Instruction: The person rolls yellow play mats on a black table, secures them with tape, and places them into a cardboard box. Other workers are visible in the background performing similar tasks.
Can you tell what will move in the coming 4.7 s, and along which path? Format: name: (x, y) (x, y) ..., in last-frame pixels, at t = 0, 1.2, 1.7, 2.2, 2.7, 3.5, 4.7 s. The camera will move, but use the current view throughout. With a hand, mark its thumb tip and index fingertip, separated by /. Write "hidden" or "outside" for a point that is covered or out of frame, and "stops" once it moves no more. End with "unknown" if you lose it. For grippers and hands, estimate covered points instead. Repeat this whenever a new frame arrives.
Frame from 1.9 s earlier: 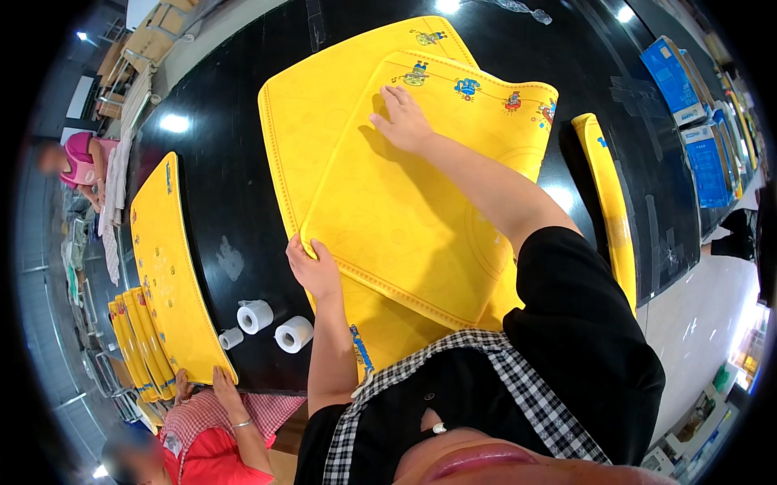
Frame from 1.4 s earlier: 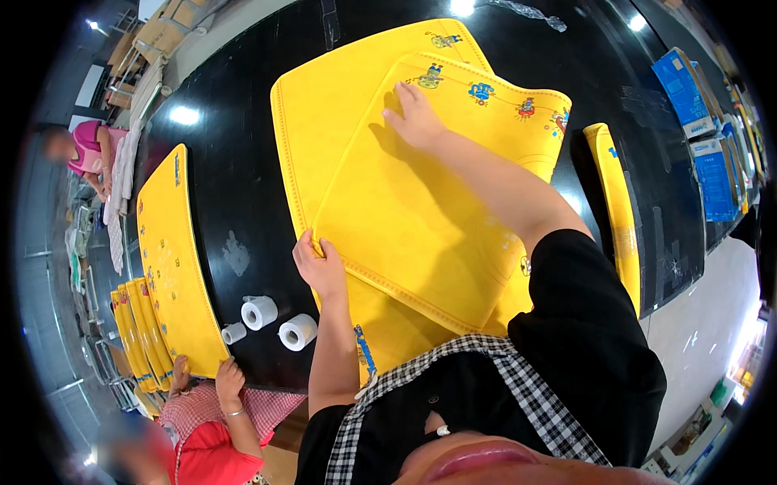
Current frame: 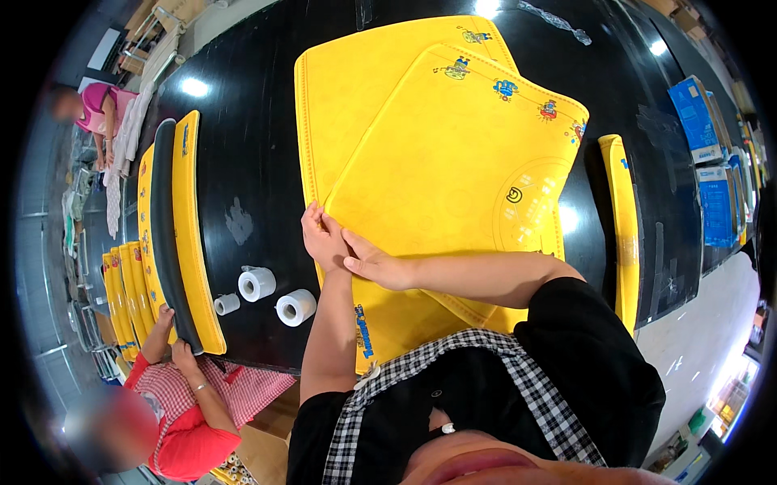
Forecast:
yellow play mat with black backing: (452, 188) (451, 178) (446, 156) (457, 176) (450, 165) (449, 186) (581, 242)
left hand: (323, 217)/(315, 205) (323, 207)/(320, 195) (318, 207)/(315, 195) (325, 207)/(323, 194) (328, 192)/(325, 182) (323, 167)/(308, 149) (511, 222)/(518, 207)
right hand: (343, 260)/(332, 229) (341, 251)/(329, 218) (449, 162)/(427, 138) (518, 269)/(509, 244) (516, 224)/(526, 206) (500, 224)/(513, 206) (672, 304)/(664, 284)

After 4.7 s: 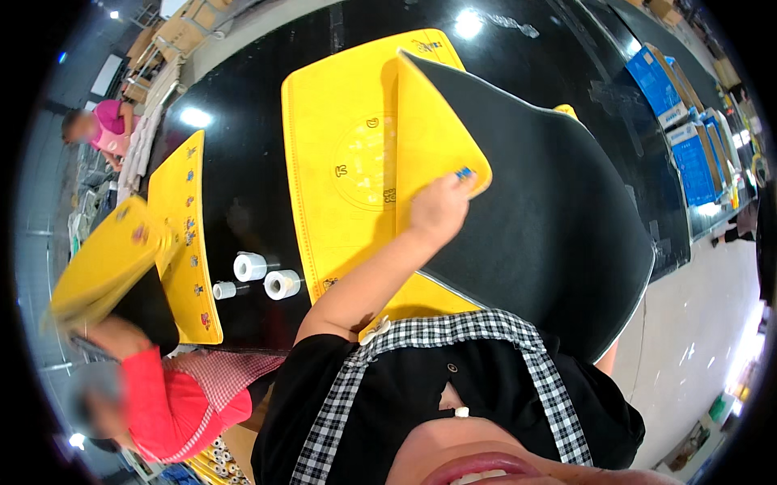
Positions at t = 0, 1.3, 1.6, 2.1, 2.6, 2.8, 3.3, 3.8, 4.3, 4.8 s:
yellow play mat with black backing: (534, 206) (393, 181) (393, 153) (393, 149) (400, 181) (402, 184) (395, 171) (383, 165) (380, 163) (382, 174)
crumpled clear plastic scrap: (512, 23) (512, 23) (512, 23) (512, 23) (512, 23) (512, 23) (512, 23) (424, 60) (506, 100) hidden
left hand: (461, 196)/(467, 182) (242, 36)/(240, 44) (320, 196)/(285, 178) (396, 286)/(385, 248) (397, 303)/(400, 290) (407, 305)/(401, 291) (406, 299)/(400, 292) (414, 315)/(405, 305) (414, 304)/(404, 294) (408, 289)/(401, 285)
right hand: (652, 258)/(639, 239) (581, 203)/(580, 188) (451, 250)/(449, 250) (459, 232)/(458, 254) (468, 274)/(468, 293) (471, 288)/(484, 303) (471, 188)/(476, 166) (412, 99)/(427, 78) (538, 127)/(546, 108) (620, 303)/(629, 296)

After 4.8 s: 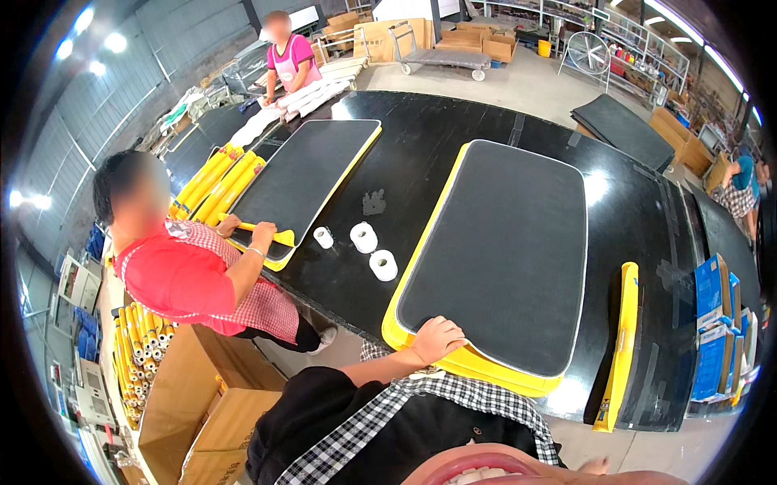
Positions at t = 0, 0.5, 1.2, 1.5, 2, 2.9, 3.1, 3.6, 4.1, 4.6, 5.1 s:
yellow play mat with black backing: (504, 249) (498, 251) (494, 245) (491, 245) (494, 292) (495, 296) (498, 295) (494, 299) (489, 304) (495, 288) (506, 274)
left hand: (465, 343)/(461, 337) (463, 336)/(455, 330) (458, 343)/(459, 331) (453, 344)/(457, 335) (454, 345)/(458, 337) (458, 325)/(449, 319) (447, 321)/(435, 317) (433, 314)/(415, 315) (425, 326)/(414, 321) (434, 294)/(425, 290) (424, 288)/(424, 280)
right hand: (603, 458)/(613, 456) (484, 343)/(492, 345) (483, 342)/(487, 338) (483, 349)/(480, 341) (477, 352)/(480, 343) (492, 332)/(504, 334) (503, 338)/(515, 343) (534, 345)/(547, 352) (530, 356)/(542, 362) (539, 334)/(551, 331) (533, 324)/(549, 321)

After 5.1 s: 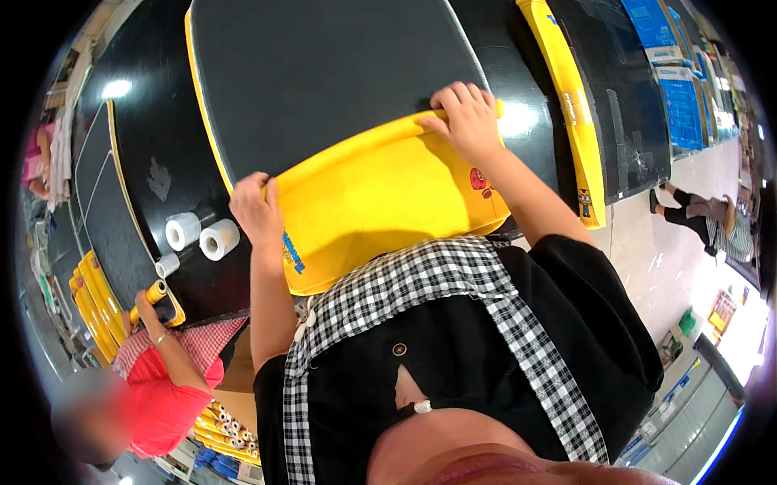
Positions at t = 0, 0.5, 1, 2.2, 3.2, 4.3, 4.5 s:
yellow play mat with black backing: (340, 91) (336, 79) (309, 40) (334, 112) (319, 43) (352, 152) (348, 148)
left hand: (274, 183)/(264, 177) (286, 150)/(274, 138) (262, 83)/(241, 71) (248, 179)/(226, 172) (360, 94)/(328, 41) (338, 182)/(317, 150) (337, 174)/(313, 148)
right hand: (421, 121)/(439, 104) (400, 96)/(413, 83) (352, 60)/(357, 38) (405, 111)/(414, 87) outside (358, 163)/(357, 123) (367, 164)/(357, 131)

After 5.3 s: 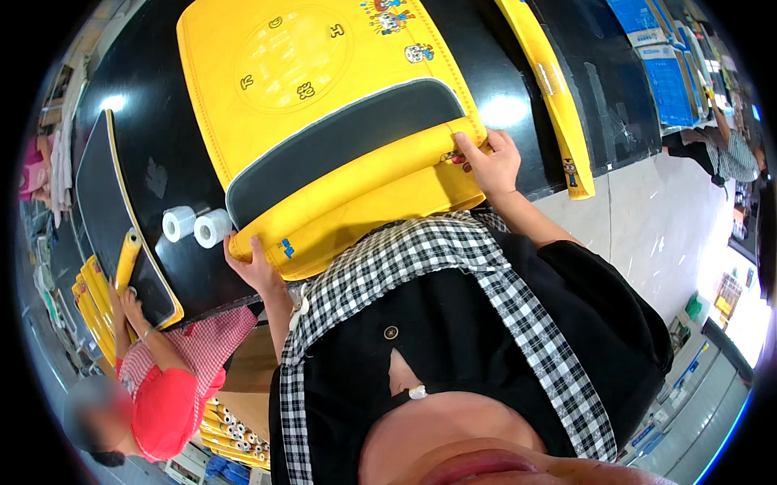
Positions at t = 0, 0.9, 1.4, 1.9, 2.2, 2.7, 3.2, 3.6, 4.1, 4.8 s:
yellow play mat with black backing: (354, 179) (239, 208) (297, 158) (299, 173) (297, 145) (248, 106) (222, 34) (242, 163) (206, 15) outside
large roll of clear tape: (212, 228) (203, 225) (304, 148) (340, 205) (318, 161) (320, 150) (271, 68) (328, 202) (300, 52) (394, 68)
left hand: (252, 237)/(229, 236) (206, 219)/(203, 227) (320, 156)/(314, 140) (349, 222)/(352, 203) (322, 166)/(335, 162) (338, 161)/(332, 156) (289, 72)/(283, 78) (347, 218)/(338, 207) (311, 53)/(314, 61) (406, 117)/(417, 74)
right hand: (460, 136)/(473, 131) (350, 176)/(344, 137) (337, 146)/(308, 101) (338, 156)/(339, 147) (353, 133)/(342, 107) (340, 114)/(315, 70) (303, 46)/(291, 19) (362, 167)/(352, 122) (338, 32)/(327, 2) (298, 28)/outside

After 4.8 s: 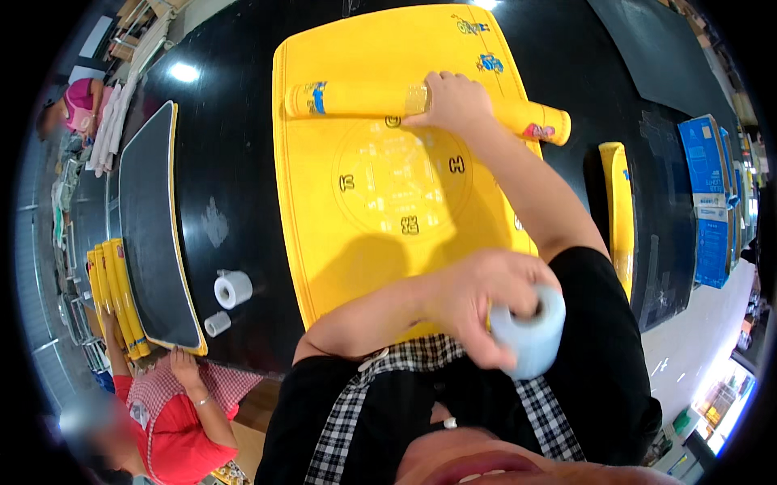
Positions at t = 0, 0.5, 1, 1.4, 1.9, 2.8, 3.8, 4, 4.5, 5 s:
yellow play mat with black backing: (419, 102) (593, 256) (587, 309) stops
yellow play mat with black backing: (403, 176) (403, 176) (417, 174) (416, 166) (434, 189) (410, 145) (423, 182) (422, 184) (418, 201) (417, 197)
large roll of clear tape: (527, 330) (263, 298) (269, 309) stops
left hand: (511, 348)/(533, 302) (276, 281)/(253, 281) (323, 309)/(308, 306) (280, 330)/(286, 307) (175, 311)/(192, 278) (288, 226)/(280, 232) (397, 301)/(400, 293) (402, 300)/(411, 290) (411, 318)/(413, 307) (403, 302)/(397, 299)
right hand: (414, 126)/(436, 91) (581, 253)/(609, 247) (529, 288)/(559, 269) (586, 282)/(574, 272) (695, 243)/(678, 213) (557, 193)/(563, 174) (468, 291)/(466, 287) (459, 291)/(457, 286) (443, 311)/(443, 303) (453, 297)/(463, 289)

